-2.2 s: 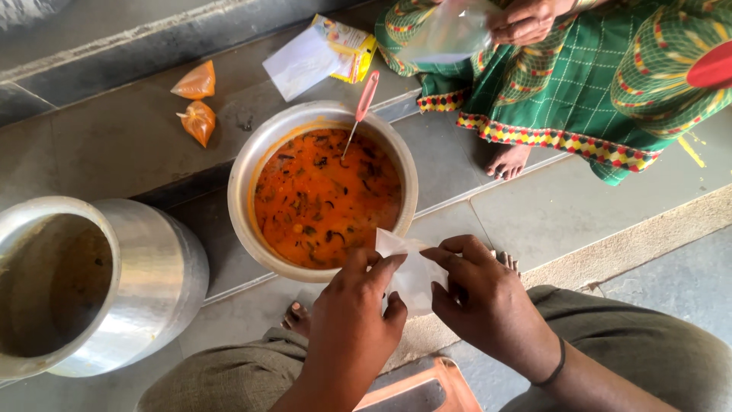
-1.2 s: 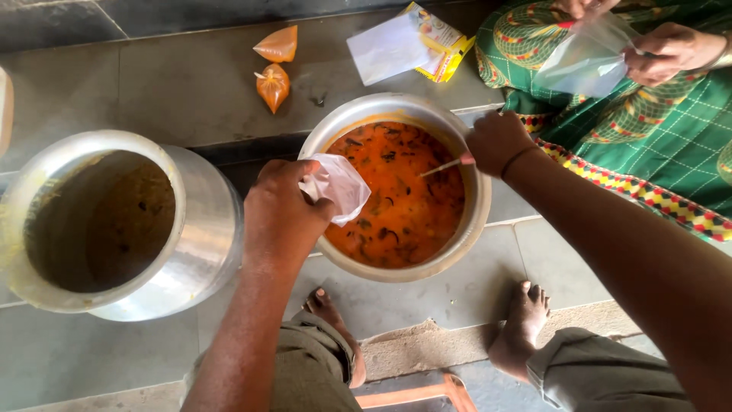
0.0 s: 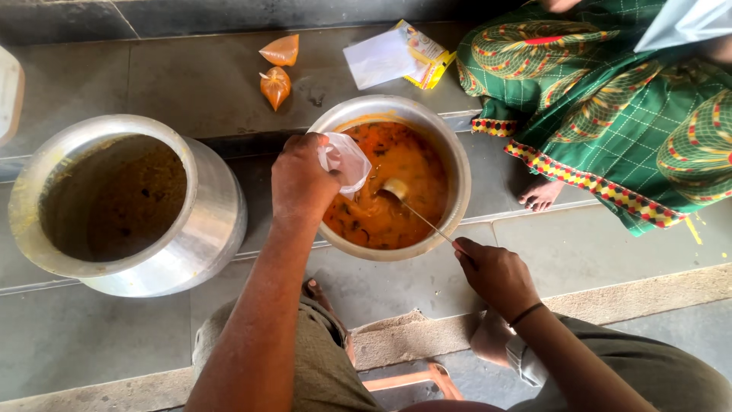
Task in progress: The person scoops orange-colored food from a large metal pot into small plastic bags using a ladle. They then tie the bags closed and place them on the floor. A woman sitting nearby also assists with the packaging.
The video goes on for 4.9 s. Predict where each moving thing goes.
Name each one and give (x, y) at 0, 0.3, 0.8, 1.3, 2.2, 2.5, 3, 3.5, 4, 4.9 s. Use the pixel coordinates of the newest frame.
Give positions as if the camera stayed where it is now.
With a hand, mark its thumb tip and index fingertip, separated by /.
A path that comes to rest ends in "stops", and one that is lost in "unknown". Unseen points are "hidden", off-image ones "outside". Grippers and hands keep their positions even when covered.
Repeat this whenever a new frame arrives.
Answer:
small clear plastic food bag: (347, 164) (345, 167) (343, 170) (350, 181) (372, 193) (375, 188) (371, 183) stops
steel ladle with pink handle: (426, 221) (430, 215) (429, 225) (456, 216) (481, 201) (494, 196) (483, 193) (469, 217) (511, 194) (525, 192)
left hand: (336, 172)/(324, 141) (338, 175)/(323, 142) (336, 178)/(323, 147) (341, 184)/(332, 152) (373, 192)/(365, 159) (373, 189)/(364, 155) (372, 184)/(362, 151) (370, 183)/(360, 149) (369, 183)/(360, 151) (367, 181)/(353, 150)
right hand: (458, 254)/(456, 243) (459, 252)/(458, 237) (458, 251)/(455, 245) (492, 256)/(477, 256) (496, 263)/(491, 247) (492, 265)/(490, 244) (495, 248)/(483, 239) (471, 253)/(469, 242) (504, 251)/(498, 237) (486, 260)/(484, 236)

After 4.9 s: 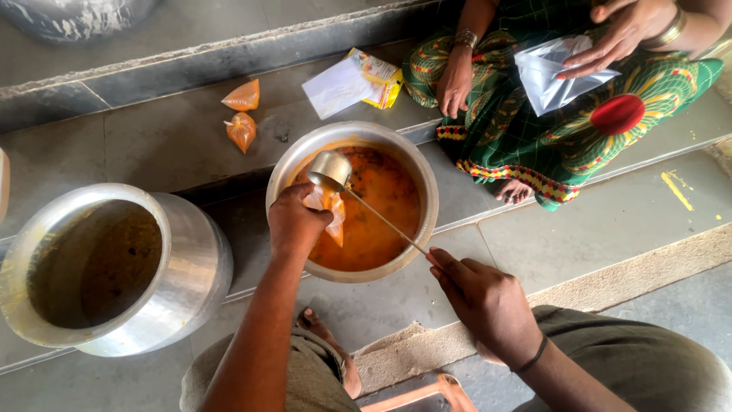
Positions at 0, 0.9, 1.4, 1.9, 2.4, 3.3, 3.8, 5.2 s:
small clear plastic food bag: (329, 212) (358, 234) (370, 244) (419, 287) (442, 301) (442, 310) (448, 306) (456, 295)
steel ladle with pink handle: (387, 222) (415, 218) (398, 205) (410, 162) stops
left hand: (328, 214)/(311, 187) (356, 240)/(344, 201) (369, 251)/(363, 210) (412, 296)/(423, 253) (419, 300)/(422, 294) (422, 297)/(421, 291) (420, 294)/(420, 290) (437, 287)/(435, 288)
right hand: (435, 273)/(432, 249) (426, 226)/(431, 224) (405, 215)/(400, 221) (443, 273)/(433, 267) (471, 299)/(469, 288) (465, 310)/(467, 310) (479, 307)/(486, 307) (486, 298)/(486, 294)

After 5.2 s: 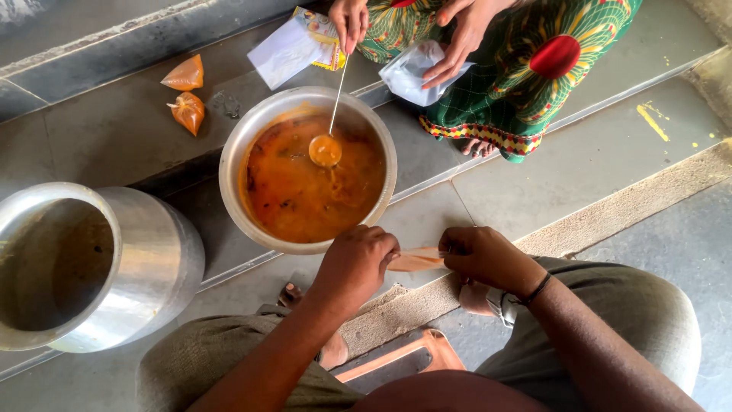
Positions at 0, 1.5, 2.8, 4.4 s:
small clear plastic food bag: (416, 260) (399, 275) (402, 272) (334, 158)
left hand: (394, 254)/(392, 256) (344, 257)/(334, 202) (378, 273)/(378, 277) (324, 198)/(328, 196)
right hand: (448, 259)/(448, 255) (421, 271)/(422, 269) (422, 272)/(415, 270) (367, 181)/(361, 195)

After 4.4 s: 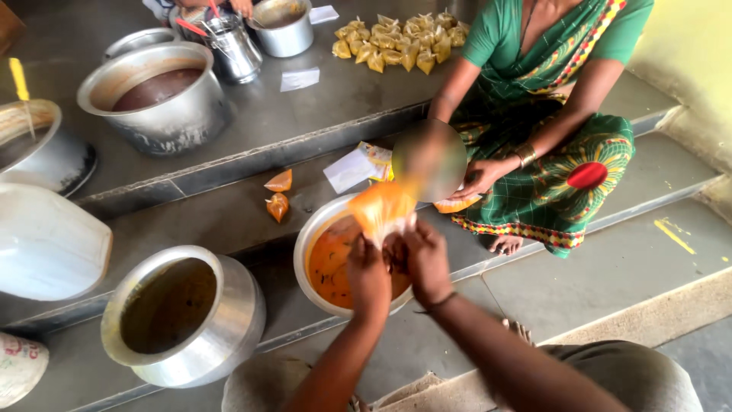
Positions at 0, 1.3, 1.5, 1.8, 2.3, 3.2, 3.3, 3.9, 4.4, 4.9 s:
small clear plastic food bag: (383, 214) (426, 323) (426, 304) (428, 319) (432, 301) (429, 283) (419, 292) (424, 284) (428, 281) (430, 293)
left hand: (373, 242)/(376, 243) (408, 320)/(412, 326) (413, 311)/(419, 320) (427, 317)/(432, 325) (433, 312)/(424, 304) (426, 303)/(421, 300) (425, 306)/(425, 309) (424, 296)/(418, 295) (417, 279)/(410, 281) (414, 311)/(415, 312)
right hand: (407, 232)/(402, 244) (439, 318)/(441, 319) (439, 319)/(449, 321) (433, 318)/(433, 316) (438, 298)/(437, 293) (443, 292)/(448, 287) (435, 303)/(439, 294) (425, 306)/(430, 295) (442, 291)/(454, 297) (443, 296)/(443, 293)

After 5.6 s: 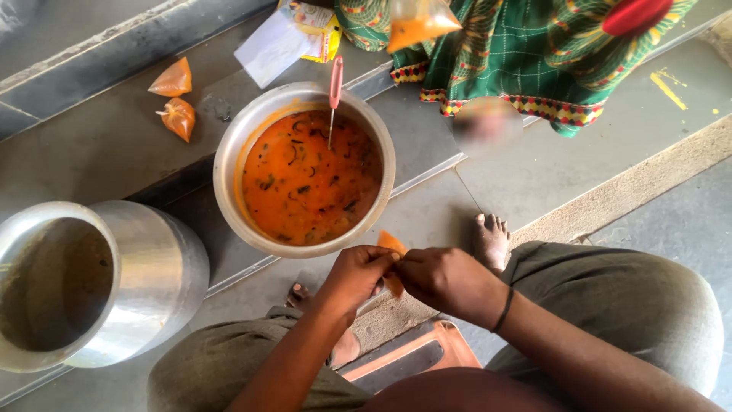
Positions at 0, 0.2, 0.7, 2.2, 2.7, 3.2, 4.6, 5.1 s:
small clear plastic food bag: (391, 262) (406, 278) (414, 277) (398, 251) (407, 265) (415, 277) (321, 203) (159, 151)
left hand: (393, 256)/(401, 263) (398, 269)/(401, 266) (410, 270)/(404, 259) (400, 259)/(399, 255) (402, 248)/(404, 250) (400, 258)/(395, 256) (291, 198)/(288, 195) (132, 144)/(137, 151)
right hand: (406, 281)/(403, 274) (417, 274)/(413, 263) (423, 262)/(426, 253) (409, 268)/(410, 252) unknown

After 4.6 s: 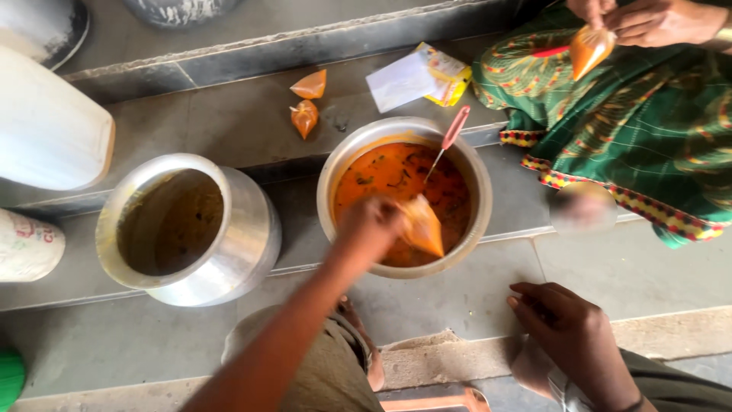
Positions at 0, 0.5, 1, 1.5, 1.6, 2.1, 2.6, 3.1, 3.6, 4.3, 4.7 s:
small clear plastic food bag: (421, 225) (286, 140) (278, 121) stops
crumpled clear plastic bag: hidden hidden hidden hidden hidden outside outside outside (420, 295) (492, 264) (509, 269)
left hand: (397, 213)/(392, 209) (269, 129)/(270, 135) (301, 165)/(300, 160) (241, 405)/(219, 372) outside outside outside outside (380, 300)/(362, 278) (464, 267)/(458, 256) (460, 249)/(457, 242)
right hand: (517, 307)/(516, 290) (516, 311)/(520, 292) (499, 314)/(500, 295) (492, 333)/(487, 312) (498, 340)/(491, 317) (491, 345)/(486, 322) outside/(406, 391) outside outside (523, 300)/(516, 262) (544, 285)/(532, 282)

